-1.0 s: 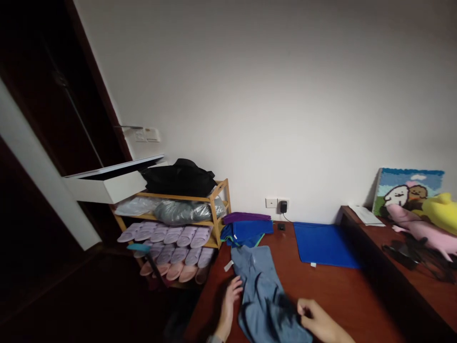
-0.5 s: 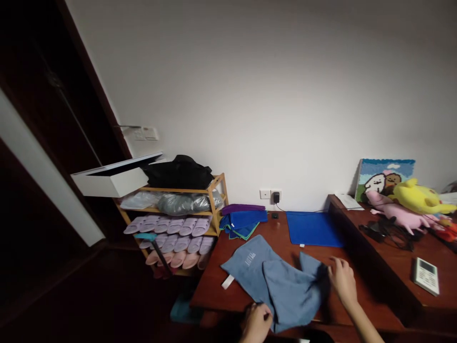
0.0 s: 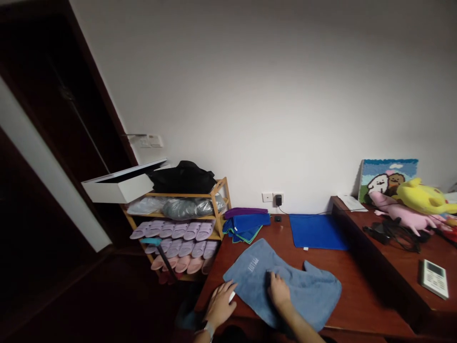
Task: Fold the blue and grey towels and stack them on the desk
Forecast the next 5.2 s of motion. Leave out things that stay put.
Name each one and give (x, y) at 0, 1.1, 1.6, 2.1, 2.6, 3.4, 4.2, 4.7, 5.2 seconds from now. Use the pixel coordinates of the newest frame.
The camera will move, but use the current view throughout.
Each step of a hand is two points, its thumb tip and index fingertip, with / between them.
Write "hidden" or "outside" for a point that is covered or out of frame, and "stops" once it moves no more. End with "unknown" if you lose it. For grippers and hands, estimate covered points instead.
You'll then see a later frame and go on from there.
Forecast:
grey-blue towel: (284, 284) (297, 294) (295, 250) (285, 284) (286, 286) (287, 278) (280, 277) stops
left hand: (229, 304)/(238, 284) (215, 243)/(214, 245) (204, 257)/(207, 255) (212, 308)/(216, 308) (209, 309)/(213, 307) (235, 255)/(236, 249) (238, 257)/(239, 247) stops
right hand: (271, 289)/(268, 274) (376, 240)/(376, 241) (381, 264)/(379, 259) (368, 323)/(364, 322) (372, 317)/(372, 318) (338, 250)/(335, 249) (322, 259)/(322, 251) (295, 253)/(294, 245) (315, 259)/(316, 250)

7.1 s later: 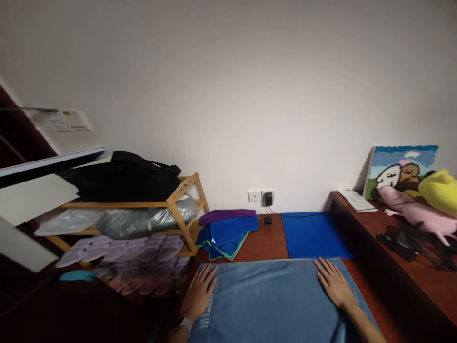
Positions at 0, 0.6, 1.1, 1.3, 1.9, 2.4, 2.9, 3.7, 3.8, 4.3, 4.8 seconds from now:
grey-blue towel: (275, 303) (278, 304) (275, 314) (274, 315) (276, 314) (281, 315) (278, 315) (276, 306) (276, 303) (276, 308) (276, 309)
left hand: (214, 279)/(217, 266) (209, 277)/(211, 265) (208, 300)/(212, 283) (208, 322)/(213, 299) (205, 317)/(210, 299) (205, 330)/(211, 309) (193, 337)/(197, 314) (213, 288)/(214, 274) (212, 288)/(214, 274) (212, 279)/(214, 268) (210, 276)/(210, 264)
right hand: (317, 274)/(314, 260) (326, 276)/(327, 261) (299, 296)/(296, 277) (282, 316)/(279, 294) (348, 309)/(344, 289) (327, 326)/(323, 302) (349, 334)/(344, 307) (306, 275)/(306, 261) (320, 276)/(320, 261) (318, 269)/(320, 256) (332, 274)/(333, 260)

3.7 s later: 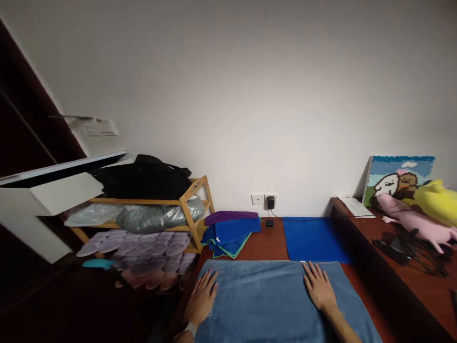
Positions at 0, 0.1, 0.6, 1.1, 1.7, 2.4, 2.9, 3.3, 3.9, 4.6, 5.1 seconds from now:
grey-blue towel: (276, 303) (275, 301) (275, 305) (275, 307) (274, 306) (273, 311) (275, 306) (272, 300) (269, 309) (229, 309) (232, 305)
left hand: (217, 282)/(218, 270) (216, 282)/(218, 270) (217, 274)/(219, 265) (215, 272)/(214, 261) (217, 271)/(216, 259) (213, 312)/(218, 292) (233, 306)/(237, 296) unknown
right hand: (305, 276)/(305, 263) (319, 277)/(319, 264) (317, 270)/(319, 258) (331, 277)/(332, 264) (327, 278)/(328, 265) (312, 315)/(310, 294) (355, 284)/(352, 283) (335, 264)/(338, 266) (331, 252)/(333, 253) (200, 268)/(204, 266) (203, 268)/(207, 263)

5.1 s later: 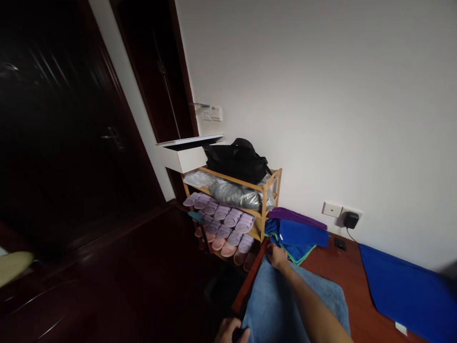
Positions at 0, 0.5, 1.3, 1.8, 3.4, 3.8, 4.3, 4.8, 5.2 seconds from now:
grey-blue towel: (291, 309) (289, 313) hidden hidden outside outside outside outside outside
right hand: (265, 254)/(268, 250) (280, 248)/(278, 246) unknown

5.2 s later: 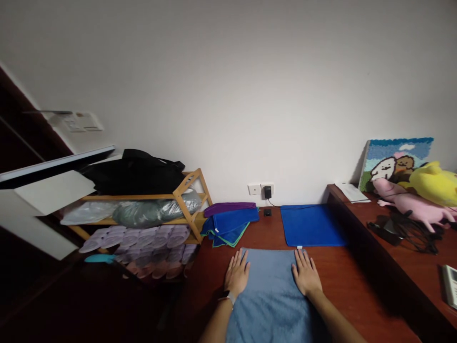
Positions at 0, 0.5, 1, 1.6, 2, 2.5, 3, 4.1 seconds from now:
left hand: (248, 263)/(246, 251) (261, 258)/(261, 246) (246, 262)/(243, 249) (265, 290)/(265, 273) (253, 290)/(254, 273) (264, 323)/(264, 298) (229, 331)/(231, 305) (253, 287)/(259, 270)
right hand: (293, 264)/(296, 251) (292, 262)/(295, 249) (294, 260)/(296, 248) (300, 292)/(301, 274) (298, 291)/(300, 273) (297, 318)/(298, 294) (306, 322)/(308, 298) (297, 263)/(299, 250)

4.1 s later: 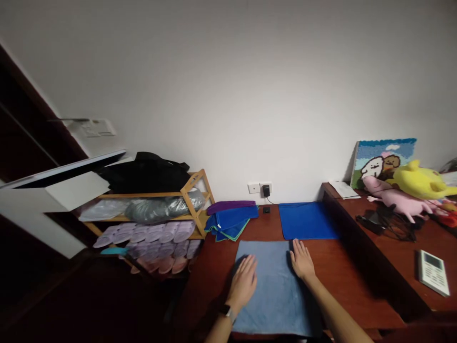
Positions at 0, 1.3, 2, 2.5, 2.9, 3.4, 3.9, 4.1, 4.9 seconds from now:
left hand: (252, 274)/(258, 260) (268, 254)/(268, 242) (245, 257)/(242, 244) (252, 253)/(248, 241) (279, 254)/(277, 243) (240, 256)/(237, 246) (269, 289)/(270, 272) (254, 290)/(254, 273) (273, 311)/(274, 290)
right hand: (292, 253)/(295, 243) (289, 252)/(293, 241) (289, 251)/(293, 241) (289, 254)/(294, 244) (290, 256)/(294, 245) (289, 256)/(295, 245) (294, 283)/(298, 268) (294, 284)/(298, 268) (296, 302)/(299, 283)

